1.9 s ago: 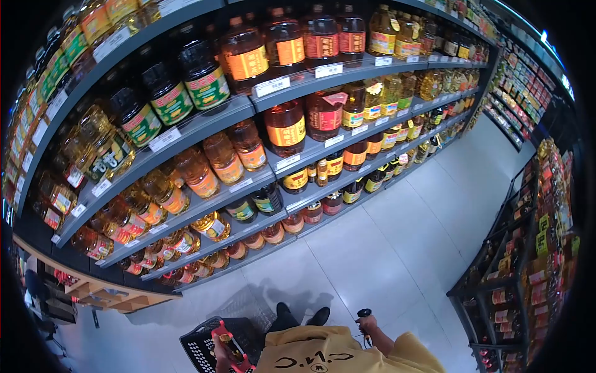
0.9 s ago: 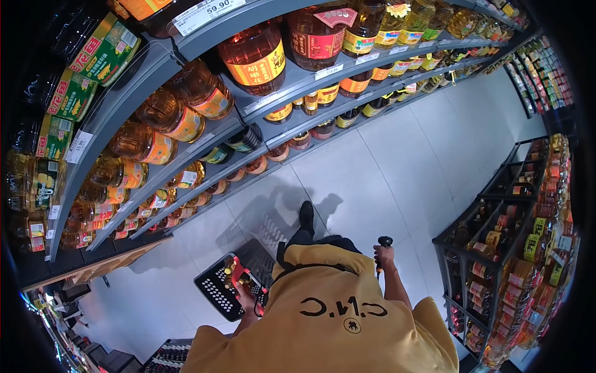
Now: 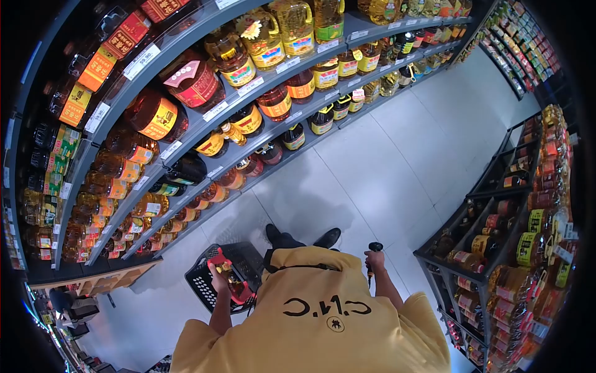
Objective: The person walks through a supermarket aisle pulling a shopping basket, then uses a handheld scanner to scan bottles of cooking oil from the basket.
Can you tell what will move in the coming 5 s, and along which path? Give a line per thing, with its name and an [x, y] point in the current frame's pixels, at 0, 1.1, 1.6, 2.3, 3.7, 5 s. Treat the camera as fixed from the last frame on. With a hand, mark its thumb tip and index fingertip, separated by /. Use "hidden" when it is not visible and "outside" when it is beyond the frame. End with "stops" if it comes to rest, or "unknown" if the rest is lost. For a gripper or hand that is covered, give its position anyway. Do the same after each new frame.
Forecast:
black shopping basket with red handle: [224, 277] [261, 242] [275, 227] [308, 211] [330, 195] [338, 170]
black handheld barcode scanner: [375, 248] [410, 214] [419, 184] [433, 162] [440, 140] [444, 135]
left hand: [211, 263]/[226, 272] [255, 236]/[266, 247] [270, 221]/[279, 233] [304, 194]/[309, 207] [354, 172]/[355, 191] [363, 158]/[370, 173]
right hand: [365, 253]/[368, 256] [400, 219]/[403, 222] [411, 189]/[414, 193] [427, 167]/[429, 171] [435, 148]/[439, 148] [440, 140]/[442, 144]

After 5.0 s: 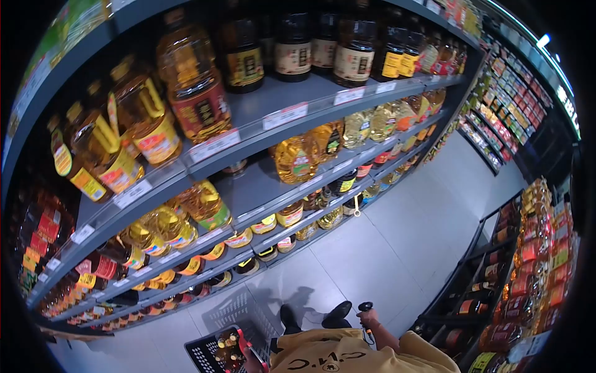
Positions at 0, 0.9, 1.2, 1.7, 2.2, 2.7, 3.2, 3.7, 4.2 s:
black shopping basket with red handle: [219, 352] [292, 335] [305, 322] [321, 301] [346, 281] [379, 268] [399, 259] [406, 245] [417, 225]
black handheld barcode scanner: [365, 307] [412, 307] [411, 304] [430, 265] [438, 260] [455, 254] [459, 259] [465, 243] [466, 207]
left hand: [246, 345]/[256, 355] [285, 319]/[294, 321] [292, 309]/[303, 321] [316, 294]/[322, 298] [339, 273]/[342, 278] [368, 257]/[373, 271] [397, 246]/[393, 253] [405, 239]/[404, 247] [416, 216]/[411, 229]
right hand: [357, 315]/[360, 316] [404, 312]/[406, 314] [404, 310]/[403, 310] [424, 270]/[424, 271] [432, 265]/[433, 266] [449, 258]/[451, 260] [454, 262]/[454, 264] [462, 245]/[463, 249] [464, 209]/[465, 212]

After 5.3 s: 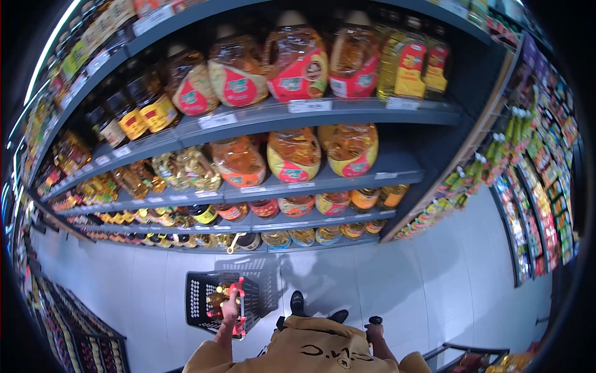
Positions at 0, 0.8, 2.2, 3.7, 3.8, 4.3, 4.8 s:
black handheld barcode scanner: [375, 321] [368, 305] [360, 304] [365, 311] [365, 311] [366, 312] [363, 308]
right hand: [363, 326]/[366, 329] [359, 315]/[359, 313] [352, 311]/[355, 315] [355, 315]/[360, 319] [356, 315]/[360, 320] [356, 323]/[358, 320] [354, 318]/[355, 316]

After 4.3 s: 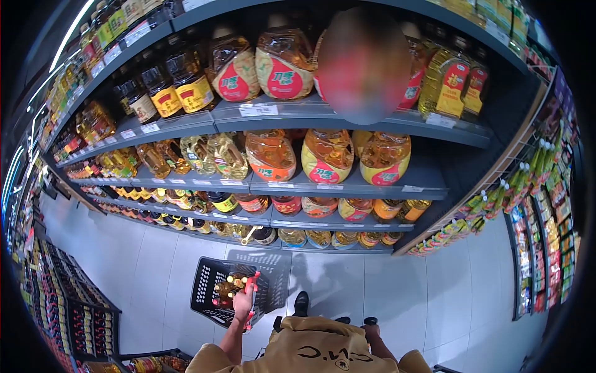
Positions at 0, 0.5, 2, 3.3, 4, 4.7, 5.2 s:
black shopping basket with red handle: [224, 291] [223, 289] [220, 286] [225, 282] [240, 289] [250, 295] [246, 293]
black handheld barcode scanner: [371, 322] [369, 317] [365, 313] [360, 313] [369, 323] [382, 332] [381, 334]
right hand: [359, 332]/[362, 329] [358, 327]/[359, 324] [353, 324]/[360, 322] [350, 320]/[356, 322] [359, 326]/[361, 330] [373, 336]/[375, 340] [370, 337]/[373, 343]

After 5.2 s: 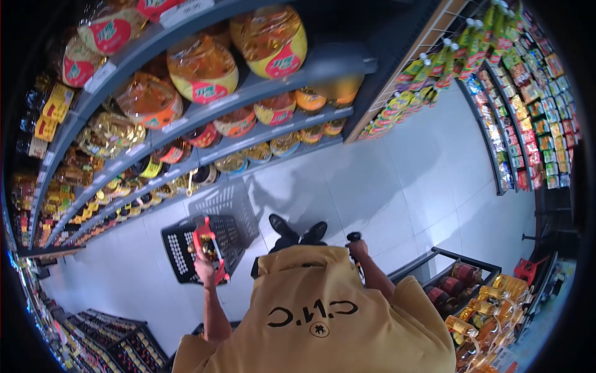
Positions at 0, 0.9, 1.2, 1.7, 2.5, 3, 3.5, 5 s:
black shopping basket with red handle: [199, 249] [190, 247] [190, 251] [198, 251] [197, 254] [193, 256] [192, 260] [190, 261]
black handheld barcode scanner: [354, 238] [329, 214] [313, 202] [332, 187] [258, 204] [254, 212] [259, 214] [229, 229]
left hand: [203, 251]/[202, 251] [225, 254]/[223, 257] [231, 250]/[233, 261] [239, 249]/[241, 263] [238, 252]/[244, 264] [235, 254]/[243, 265] stops
right hand: [344, 245]/[349, 250] [323, 225]/[330, 225] [311, 214]/[317, 213] [332, 197]/[337, 198] [266, 217]/[264, 203] [263, 224]/[262, 210] [268, 225]/[266, 211] [236, 239]/[235, 228]

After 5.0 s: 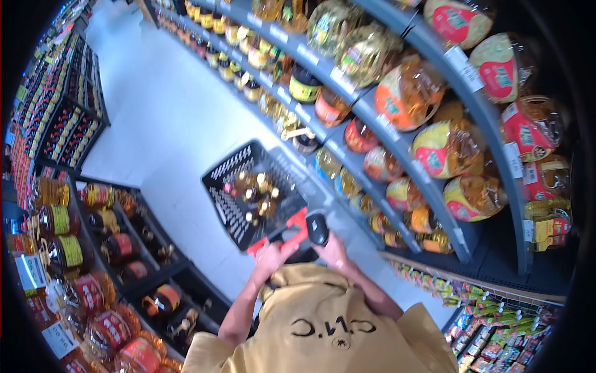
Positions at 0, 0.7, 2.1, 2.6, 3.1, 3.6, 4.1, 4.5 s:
black shopping basket with red handle: [252, 195] [252, 199] [249, 198] [256, 194] [239, 189] [210, 171] [193, 149] [187, 124]
black handheld barcode scanner: [318, 229] [302, 218] [301, 217] [298, 208] [290, 197] [268, 167] [242, 144] [242, 127]
left hand: [297, 248]/[282, 251] [298, 249]/[283, 251] [297, 249]/[281, 250] [295, 240]/[278, 240] [288, 229]/[271, 235] [266, 200]/[254, 208] [236, 177]/[225, 185] [212, 162]/[201, 171]
right hand: [314, 242]/[321, 233] [300, 233]/[305, 224] [298, 233]/[307, 221] [298, 224]/[308, 203] [288, 212]/[293, 200] [266, 182]/[270, 171] [238, 159]/[242, 151] [239, 139]/[243, 132]

